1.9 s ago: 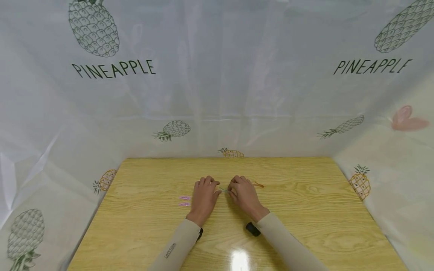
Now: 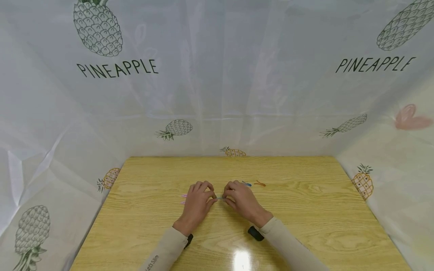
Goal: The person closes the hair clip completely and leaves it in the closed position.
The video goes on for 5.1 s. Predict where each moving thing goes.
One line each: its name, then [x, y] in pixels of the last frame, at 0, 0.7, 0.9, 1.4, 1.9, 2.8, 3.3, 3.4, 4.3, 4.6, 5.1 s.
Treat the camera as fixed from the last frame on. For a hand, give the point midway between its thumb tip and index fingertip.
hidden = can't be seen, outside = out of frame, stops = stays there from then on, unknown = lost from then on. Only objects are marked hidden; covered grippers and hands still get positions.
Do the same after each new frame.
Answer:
turquoise hair clip: [220, 199] [219, 204] [219, 205] [220, 207] [219, 209] [217, 206] [213, 204] [212, 203] [203, 197] stops
left hand: [217, 204] [216, 210] [216, 211] [215, 214] [216, 216] [214, 213] [210, 208] [209, 207] [200, 201] stops
right hand: [224, 203] [224, 209] [224, 210] [224, 213] [224, 215] [220, 210] [216, 207] [215, 206] [205, 200] stops

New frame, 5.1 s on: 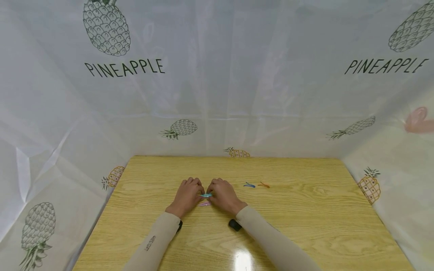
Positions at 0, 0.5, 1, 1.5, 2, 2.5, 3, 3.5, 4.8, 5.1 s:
dark blue hair clip: [250, 185] [250, 185] [250, 185] [250, 185] [250, 185] [250, 185] [250, 185] [250, 185] [242, 188] [236, 191]
left hand: [204, 201] [204, 200] [204, 200] [205, 199] [220, 197] [231, 194] [238, 192] [243, 191] [240, 193] [234, 192]
right hand: [207, 199] [208, 198] [207, 199] [210, 198] [224, 194] [240, 190] [251, 188] [254, 188] [248, 192] [241, 196]

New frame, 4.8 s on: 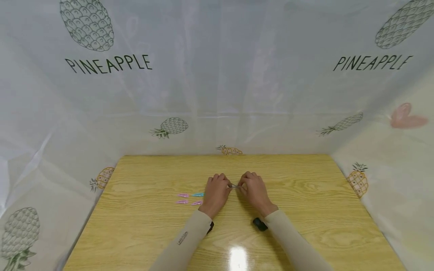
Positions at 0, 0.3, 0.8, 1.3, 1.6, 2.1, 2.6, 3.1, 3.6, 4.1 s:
dark blue hair clip: [235, 186] [229, 190] [222, 193] [217, 195] [214, 197] [212, 201] [212, 203] [212, 206] stops
left hand: [233, 191] [226, 190] [220, 196] [215, 199] [211, 202] [209, 206] [208, 208] stops
right hand: [240, 190] [234, 194] [227, 197] [222, 199] [218, 202] [216, 206] [215, 208] stops

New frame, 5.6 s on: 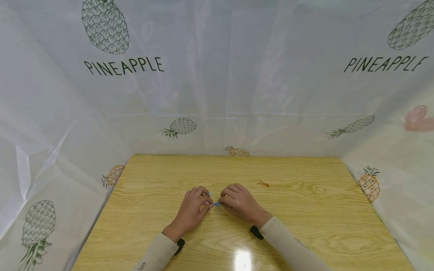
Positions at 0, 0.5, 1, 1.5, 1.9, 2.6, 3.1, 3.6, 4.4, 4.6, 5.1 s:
dark blue hair clip: [216, 204] [210, 197] [201, 190] [194, 185] stops
left hand: [213, 210] [207, 203] [198, 194] [191, 188] [188, 189] [188, 190] [189, 189] [204, 187] [231, 191] [236, 191] [248, 191]
right hand: [221, 206] [215, 201] [204, 194] [197, 189] [193, 189] [193, 190] [196, 188] [214, 186] [246, 186] [254, 185] [267, 187]

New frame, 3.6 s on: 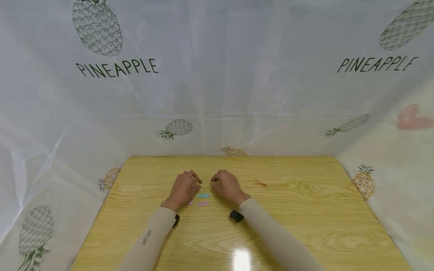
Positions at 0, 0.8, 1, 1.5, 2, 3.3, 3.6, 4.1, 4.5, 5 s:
orange hair clip: [260, 184] [260, 184] [260, 184] [260, 184] [262, 183] [256, 187] [246, 190] [236, 193] [230, 195] [227, 198]
left hand: [201, 188] [228, 192] [233, 191] [246, 191] [254, 192] [253, 193] [245, 192] [236, 197] [230, 198] [225, 201]
right hand: [211, 187] [243, 186] [251, 185] [264, 187] [268, 188] [261, 191] [253, 194] [244, 198] [236, 199] [232, 202]

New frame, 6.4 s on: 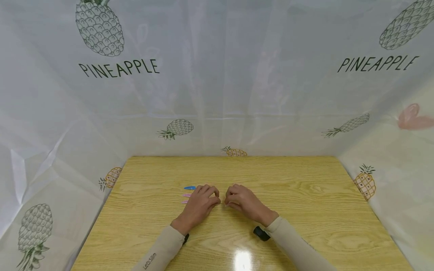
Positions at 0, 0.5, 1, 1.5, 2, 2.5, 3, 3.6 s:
orange hair clip: [222, 202] [222, 203] [219, 203] [219, 202] [216, 199] [212, 193] [207, 190] [205, 188]
left hand: [220, 206] [219, 208] [216, 207] [216, 207] [213, 203] [209, 198] [205, 193] [203, 191]
right hand: [227, 209] [226, 209] [224, 206] [223, 205] [219, 202] [215, 197] [210, 192] [207, 190]

